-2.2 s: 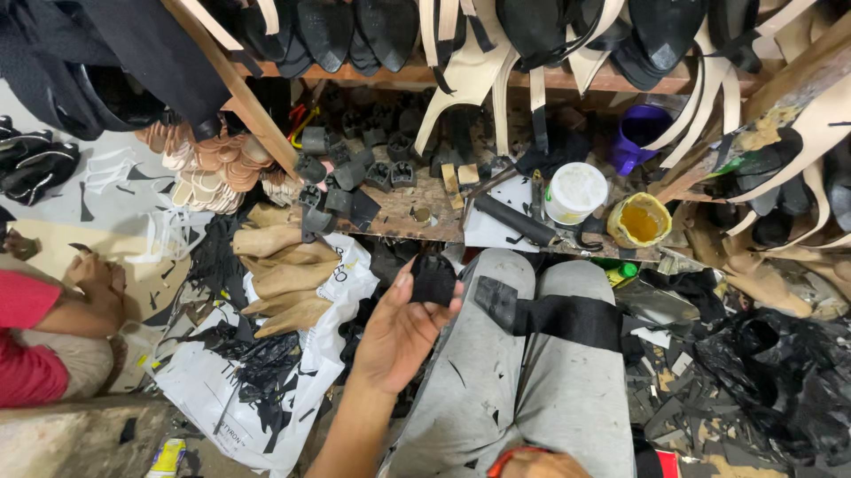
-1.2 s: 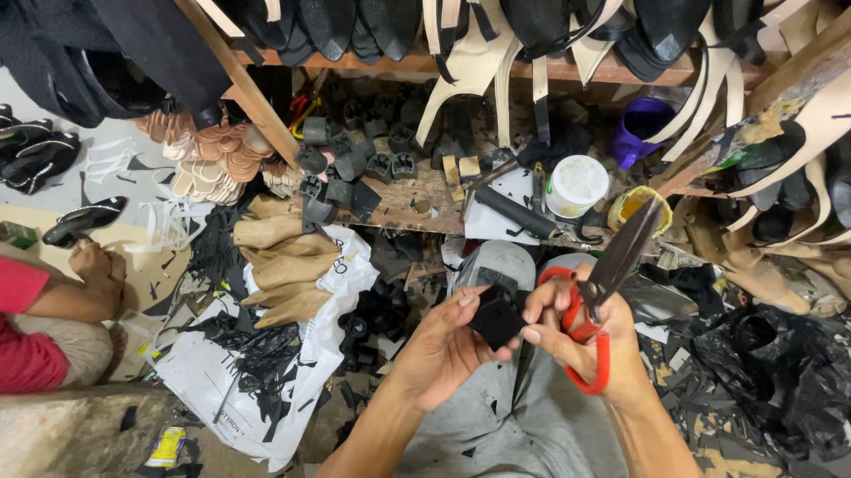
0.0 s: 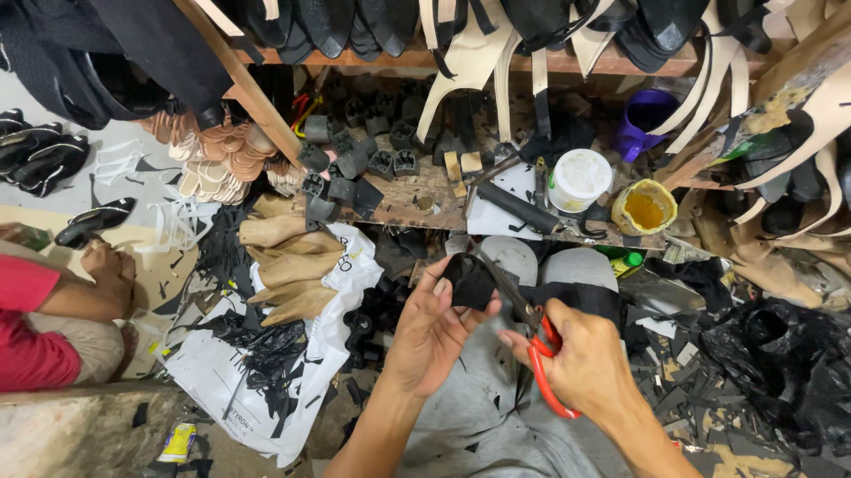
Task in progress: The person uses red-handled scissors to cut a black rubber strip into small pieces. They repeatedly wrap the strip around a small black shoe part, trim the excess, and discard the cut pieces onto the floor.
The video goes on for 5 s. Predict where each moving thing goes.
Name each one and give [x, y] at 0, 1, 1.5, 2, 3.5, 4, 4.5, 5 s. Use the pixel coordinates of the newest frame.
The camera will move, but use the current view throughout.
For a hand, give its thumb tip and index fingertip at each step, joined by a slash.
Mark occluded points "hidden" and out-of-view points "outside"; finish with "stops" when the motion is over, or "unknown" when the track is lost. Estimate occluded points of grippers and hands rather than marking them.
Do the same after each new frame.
red-handled scissors: [532, 325] [532, 349] [497, 464] stops
black wrapped heel block: [469, 281] [441, 277] [485, 296] [492, 305] [516, 287] [513, 281] [505, 284] [503, 291]
left hand: [441, 286]/[459, 256] [465, 297]/[428, 252] [499, 326]/[477, 274] [510, 331]/[484, 291] [529, 319]/[500, 266] [526, 314]/[504, 257] [509, 306]/[494, 264] [496, 295]/[496, 284]
right hand: [502, 341]/[555, 337] [518, 362]/[539, 362] [543, 319]/[523, 289] [519, 289]/[482, 267] [542, 267]/[505, 261] [538, 271]/[506, 251] [534, 275]/[500, 261] [522, 275]/[496, 265]

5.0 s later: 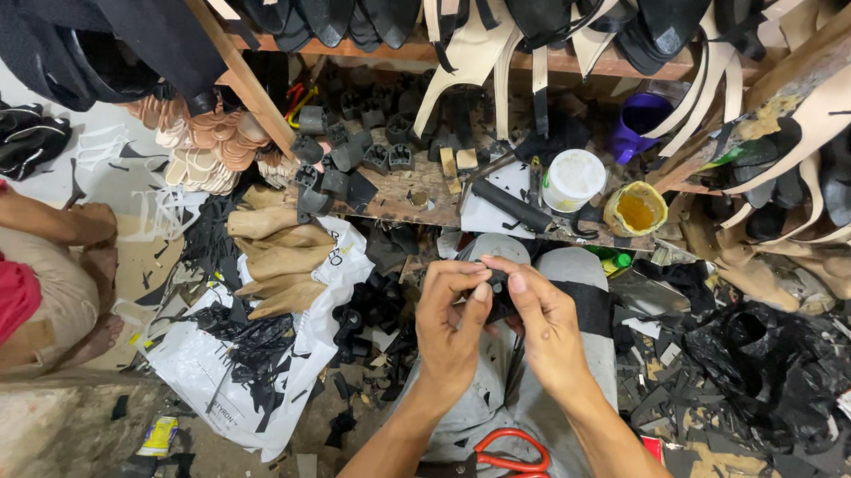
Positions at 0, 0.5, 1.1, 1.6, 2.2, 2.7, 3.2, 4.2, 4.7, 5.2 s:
black wrapped heel block: [496, 288] [492, 283] [467, 284] [344, 301] hidden hidden hidden hidden hidden hidden
grey plastic heel block: [348, 151] [348, 151] [348, 151] [348, 151] [348, 151] [323, 148] [402, 195] [433, 277] [475, 277] [479, 279]
black rubber strip: [582, 303] [582, 303] [582, 303] [582, 303] [582, 303] [582, 303] [582, 303] [523, 302] [552, 305] [526, 327]
left hand: [489, 292]/[489, 280] [491, 295]/[483, 274] [472, 292]/[458, 271] [360, 297]/[337, 274] [365, 165]/[343, 121] [335, 138]/[315, 108] [379, 179]/[396, 168] [419, 279]/[419, 251] [461, 290]/[462, 244] [476, 281]/[493, 255]
right hand: [515, 272]/[489, 262] [518, 276]/[486, 263] [484, 286]/[466, 262] [495, 296]/[479, 278] [511, 292]/[508, 269] [512, 287]/[509, 266] [513, 277]/[515, 249] [500, 306]/[501, 283] [546, 297]/[545, 281] [517, 311]/[520, 306]

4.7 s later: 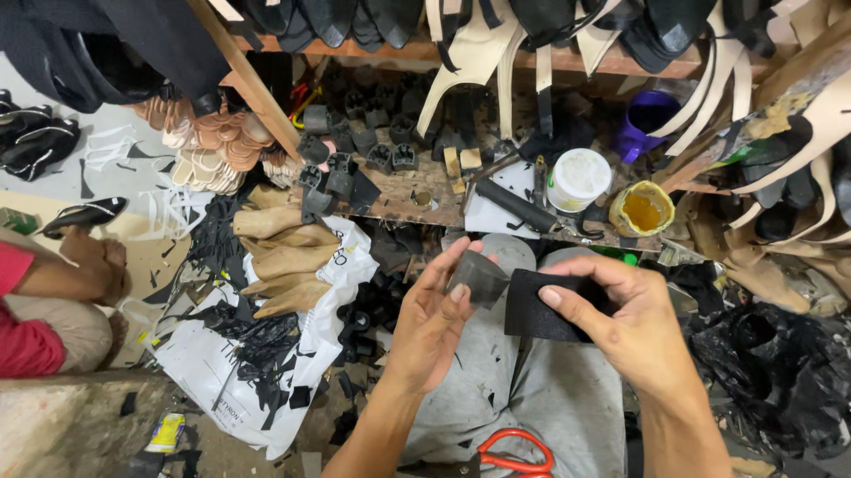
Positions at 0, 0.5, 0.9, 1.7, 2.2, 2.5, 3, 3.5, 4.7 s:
grey plastic heel block: [477, 279] [481, 281] [484, 282] [485, 292] [486, 294] [474, 295] [489, 301] [498, 318] [508, 311]
black rubber strip: [556, 307] [528, 327] [551, 318] [539, 309] [538, 309] [529, 305] [554, 304] [578, 318] [605, 313]
left hand: [464, 291]/[465, 245] [480, 282]/[496, 255] [475, 291]/[479, 248] [490, 311]/[481, 253] [501, 309]/[488, 261] [485, 287]/[486, 260] [505, 311]/[497, 266] [506, 334]/[506, 285] [531, 337]/[513, 270]
right hand: [550, 298]/[549, 283] [520, 313]/[523, 308] [553, 304]/[554, 298] [534, 297]/[537, 294] [528, 296]/[534, 296] [547, 293]/[570, 290] [556, 323]/[547, 284] [559, 312]/[577, 296] [539, 304]/[544, 298]

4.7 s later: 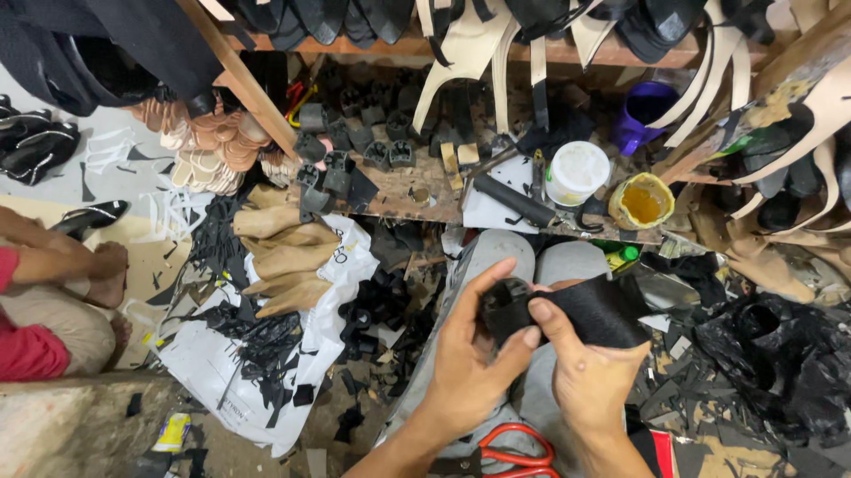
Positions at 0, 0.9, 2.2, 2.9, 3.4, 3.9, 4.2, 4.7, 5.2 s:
black rubber strip: [589, 311] [606, 334] [614, 344] [582, 313] [611, 373] [591, 324] [589, 319] [609, 339] [587, 311]
left hand: [530, 333]/[511, 266] [526, 350]/[502, 266] [514, 349]/[461, 258] [512, 343]/[470, 254] [521, 352]/[480, 267] [523, 350]/[498, 278] [513, 343]/[506, 283] [518, 355]/[487, 278] [517, 350]/[502, 265]
right hand: [537, 299]/[543, 294] [572, 315]/[590, 306] [567, 325]/[580, 321] [542, 304]/[552, 293] [545, 356]/[557, 347] [544, 316]/[548, 306] [548, 315]/[556, 305] [551, 332]/[574, 315] [544, 312]/[565, 296]

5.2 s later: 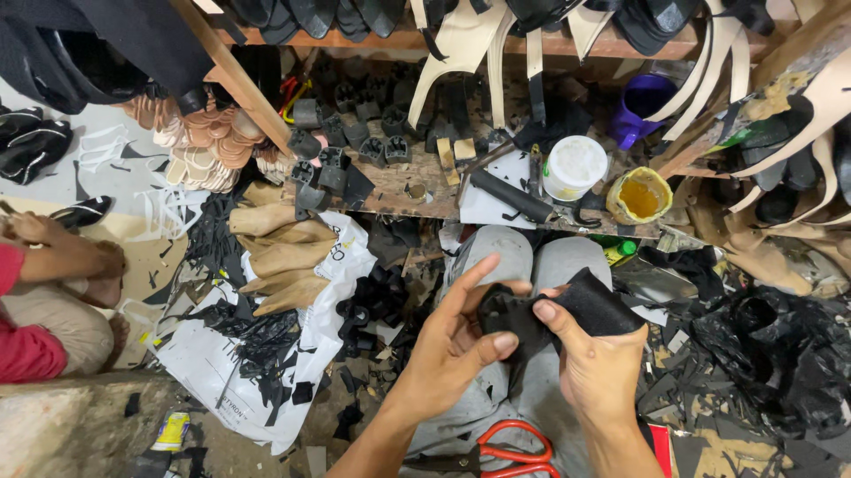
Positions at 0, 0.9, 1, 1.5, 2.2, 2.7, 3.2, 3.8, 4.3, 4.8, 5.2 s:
grey plastic heel block: [505, 315] [501, 328] [501, 330] [509, 330] [510, 325] [513, 330] [511, 327] [504, 319] [516, 321] [498, 298] [491, 272]
black rubber strip: [585, 307] [595, 334] [596, 335] [589, 316] [621, 358] [595, 339] [602, 340] [588, 343] [595, 340] [599, 298] [558, 276]
left hand: [515, 347]/[500, 261] [528, 373]/[516, 297] [526, 376]/[516, 301] [522, 368]/[508, 280] [526, 365]/[491, 279] [523, 368]/[517, 288] [523, 359]/[500, 269] [511, 323]/[510, 282] [523, 337]/[514, 278] [485, 279]/[510, 267] [479, 268]/[497, 250]
right hand: [542, 308]/[563, 292] [536, 340]/[547, 325] [537, 340]/[547, 326] [536, 319]/[547, 305] [560, 343]/[568, 339] [531, 339]/[553, 308] [553, 325]/[561, 308] [533, 322]/[541, 318] [545, 318]/[554, 317] [691, 276]/[670, 278] [516, 453]/[497, 438]

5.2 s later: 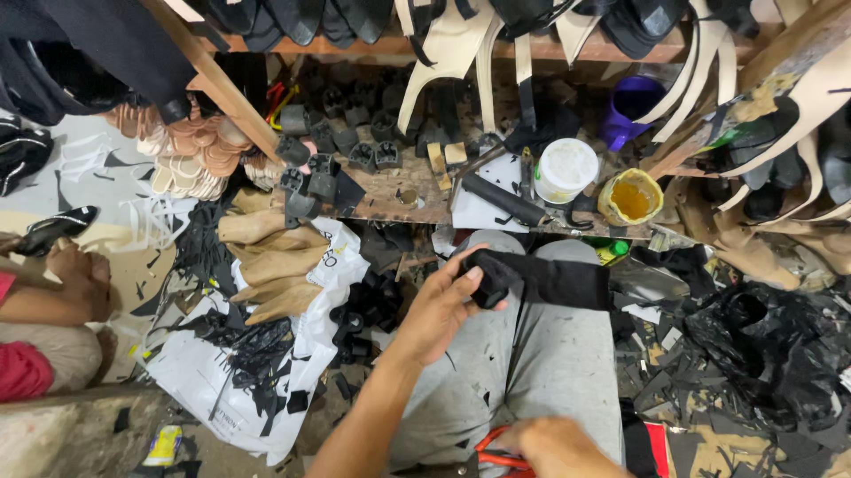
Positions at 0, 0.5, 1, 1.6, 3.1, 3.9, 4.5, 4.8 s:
red-handled scissors: [487, 461] [615, 368] [627, 366] [590, 370] [512, 465] [513, 469] [512, 462] [550, 446]
grey plastic heel block: [485, 278] [487, 316] [499, 318] [501, 312] [452, 277] [492, 303] [441, 276] [429, 265]
black rubber strip: [552, 280] [550, 294] [557, 293] [568, 288] [546, 283] stops
left hand: [473, 273]/[490, 255] [481, 302]/[499, 283] [491, 336]/[507, 306] [502, 345]/[520, 293] [457, 306]/[457, 258] [502, 336]/[486, 269] [431, 282]/[435, 241] [407, 275]/[421, 235]
right hand: [515, 458]/[495, 443] [579, 386]/[572, 389] [609, 387]/[611, 382] [570, 414]/[591, 342] [543, 462]/[519, 429] [515, 330]/[523, 321] [542, 466]/[533, 447] [567, 460]/[559, 432]

